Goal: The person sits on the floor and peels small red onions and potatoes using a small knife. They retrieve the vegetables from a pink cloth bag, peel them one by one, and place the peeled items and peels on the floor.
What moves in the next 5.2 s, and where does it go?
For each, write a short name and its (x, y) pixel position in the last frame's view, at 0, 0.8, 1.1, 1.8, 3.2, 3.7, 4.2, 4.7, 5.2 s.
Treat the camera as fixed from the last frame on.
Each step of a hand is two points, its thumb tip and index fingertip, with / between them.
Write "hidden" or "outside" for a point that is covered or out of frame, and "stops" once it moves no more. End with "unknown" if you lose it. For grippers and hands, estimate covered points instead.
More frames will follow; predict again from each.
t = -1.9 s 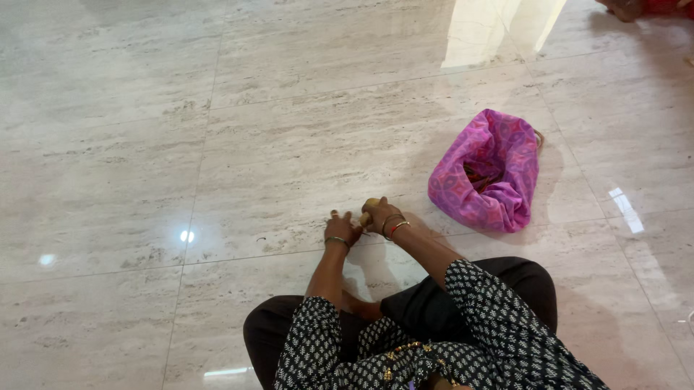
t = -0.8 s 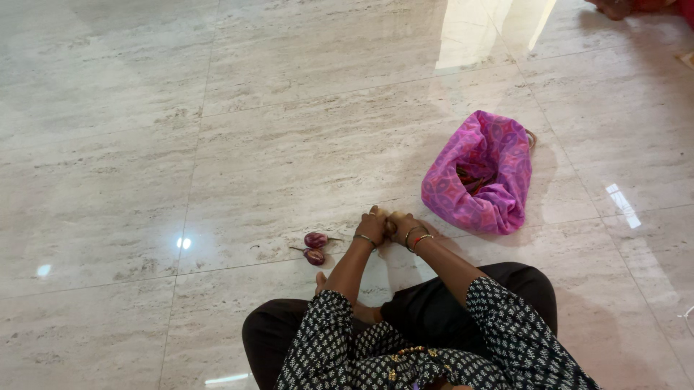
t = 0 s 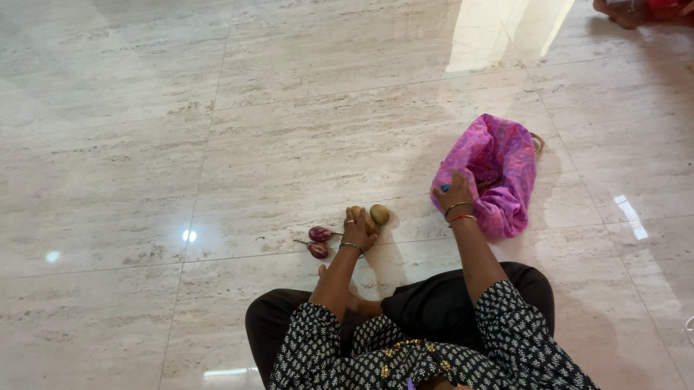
pink patterned cloth bag: (487, 177) (476, 203) (453, 213) (452, 201) (452, 202) (455, 205) (461, 206) stops
small blue cutting tool: (445, 188) (433, 235) (470, 210) (444, 215) hidden hidden (472, 193) (390, 257) (389, 255)
left hand: (378, 235)/(362, 204) (411, 313)/(408, 303) (414, 387)/(411, 381) (420, 380)/(415, 380) (395, 301)/(376, 296) (398, 302)/(389, 295) (401, 300)/(394, 288) (382, 268)/(383, 261) (380, 263)/(380, 261)
right hand: (431, 187)/(454, 164) (431, 238)/(431, 230) (459, 212)/(466, 201) (441, 216)/(436, 209) (416, 212)/(427, 193) (421, 214)/(438, 199) (462, 192)/(470, 188) (384, 268)/(378, 262) (380, 263)/(377, 258)

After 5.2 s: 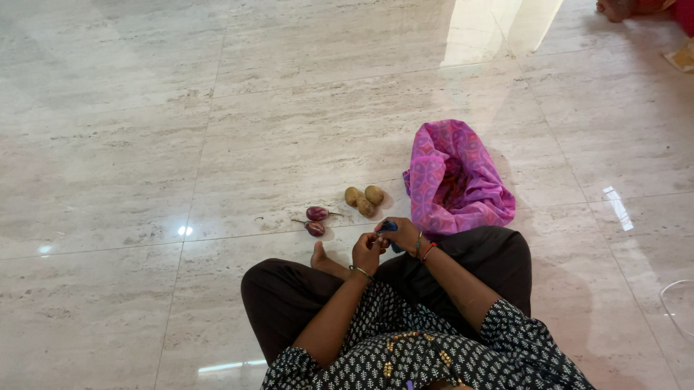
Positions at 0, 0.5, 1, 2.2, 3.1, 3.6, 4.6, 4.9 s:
small blue cutting tool: (389, 227) (395, 223) (396, 225) (390, 227) (392, 226) (400, 215) (384, 223) (385, 224)
dark red chili pepper: (374, 239) (375, 239) (373, 228) (372, 230) (374, 227) (372, 221) (363, 227) (363, 226)
left hand: (380, 237)/(380, 236) (380, 237)/(379, 234) (378, 225)/(378, 223) (370, 220)/(374, 221) (384, 225)/(380, 219) (375, 219)/(374, 212) (368, 226)/(364, 220) (370, 226)/(366, 221)
right hand: (381, 235)/(377, 231) (392, 219)/(383, 214) (396, 216)/(385, 213) (384, 226)/(383, 221) (386, 226)/(384, 221) (395, 214)/(391, 208) (376, 230)/(373, 227) (376, 230)/(376, 228)

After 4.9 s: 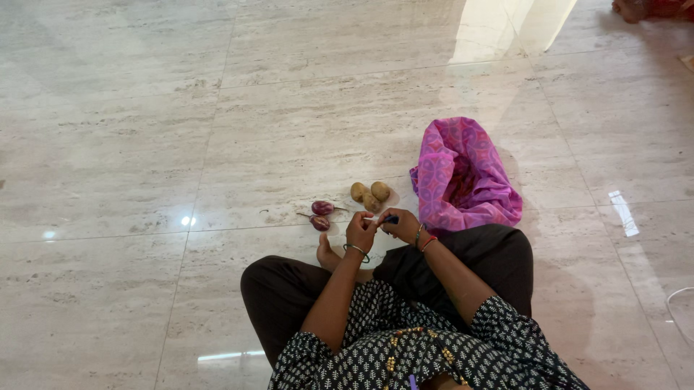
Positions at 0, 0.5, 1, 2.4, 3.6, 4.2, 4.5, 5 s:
dark red chili pepper: (369, 221) (380, 222) (375, 223) (375, 223) (381, 236) (382, 233) (378, 234) hidden
left hand: (376, 222)/(372, 217) (383, 223)/(379, 216) (382, 226)/(375, 219) (382, 227)/(376, 220) (378, 236)/(382, 237) (375, 234)/(376, 232) (371, 232)/(370, 230) (368, 233)/(364, 230)
right hand: (381, 226)/(382, 224) (395, 210)/(392, 209) (386, 226)/(381, 215) (388, 229)/(384, 222) (461, 178)/(456, 176) (460, 202)/(459, 192) (463, 203)/(463, 193) (462, 205)/(465, 199)

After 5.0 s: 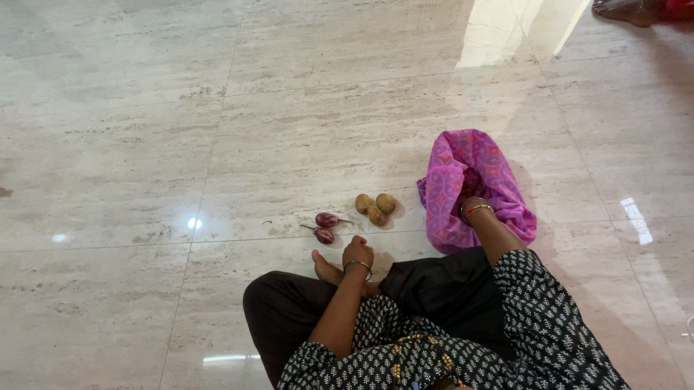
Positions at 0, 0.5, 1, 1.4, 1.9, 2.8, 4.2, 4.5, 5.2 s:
small blue cutting tool: hidden hidden hidden (404, 231) (397, 239) (401, 236) (390, 245) stops
orange-red chili pepper: hidden (473, 176) (392, 241) (379, 235) (386, 242) (386, 236) stops
left hand: (367, 245)/(364, 242) (379, 242)/(373, 237) (395, 240)/(395, 233) (381, 237)/(382, 242) (391, 245)/(386, 247) (384, 239)/(384, 247) (383, 233)/(379, 238) (379, 230)/(374, 235) (389, 238)/(386, 236)
right hand: (464, 215)/(467, 208) (478, 186)/(483, 190) (401, 237)/(401, 242) (402, 228)/(402, 217) (389, 242)/(393, 223) (397, 228)/(394, 222) (385, 241)/(390, 238) stops

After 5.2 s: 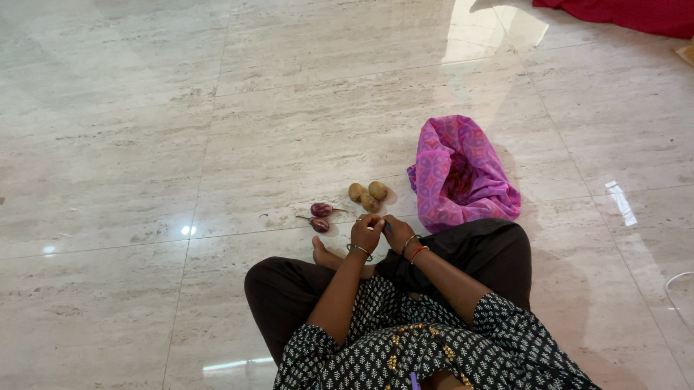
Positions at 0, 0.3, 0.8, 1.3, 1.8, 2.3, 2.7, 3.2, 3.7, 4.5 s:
small blue cutting tool: (387, 226) (385, 228) (382, 229) (408, 208) (383, 225) (384, 227) (387, 227) (385, 226) (386, 229) (408, 205)
orange-red chili pepper: (376, 220) (376, 220) (374, 222) (385, 223) (374, 221) (370, 221) (373, 224) (373, 222) (363, 220) (363, 246)
left hand: (383, 221)/(380, 220) (380, 220)/(377, 221) (369, 214)/(366, 217) (372, 214)/(372, 216) (378, 217)/(377, 222) (372, 216)/(370, 219) (369, 213)/(370, 217) (368, 211)/(372, 216) (357, 208)/(357, 212) (360, 233)/(346, 231)
right hand: (381, 225)/(382, 220) (380, 226)/(384, 223) (378, 230)/(384, 228) (400, 207)/(400, 200) (382, 228)/(377, 220) (380, 229)/(383, 229) (381, 229)/(384, 229) (381, 227)/(384, 228) (381, 229)/(383, 229) (402, 211)/(405, 188)

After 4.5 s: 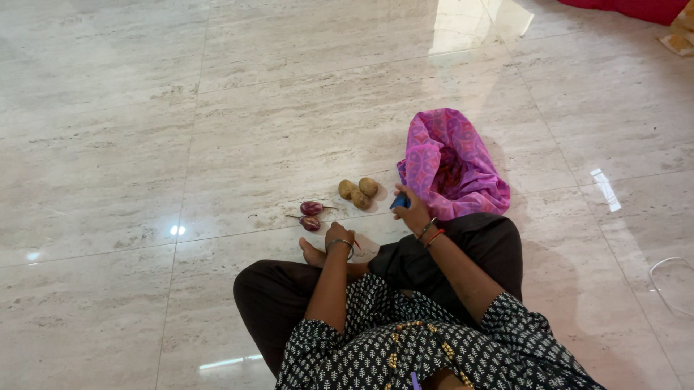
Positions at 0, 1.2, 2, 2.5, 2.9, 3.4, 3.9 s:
small red chili pepper: hidden hidden hidden hidden hidden (388, 231) (374, 243)
left hand: (352, 231)/(338, 229) (355, 223)/(356, 221) (363, 226)/(355, 220) (368, 225)/(357, 220) (369, 218)/(362, 213) (385, 233)/(389, 221) (374, 242)/(372, 239)
right hand: (394, 208)/(396, 185) (439, 174)/(440, 175) (447, 155)/(457, 156) (437, 176)/(440, 175) (448, 171)/(456, 173) (382, 238)/(381, 234) (383, 247)/(384, 246)

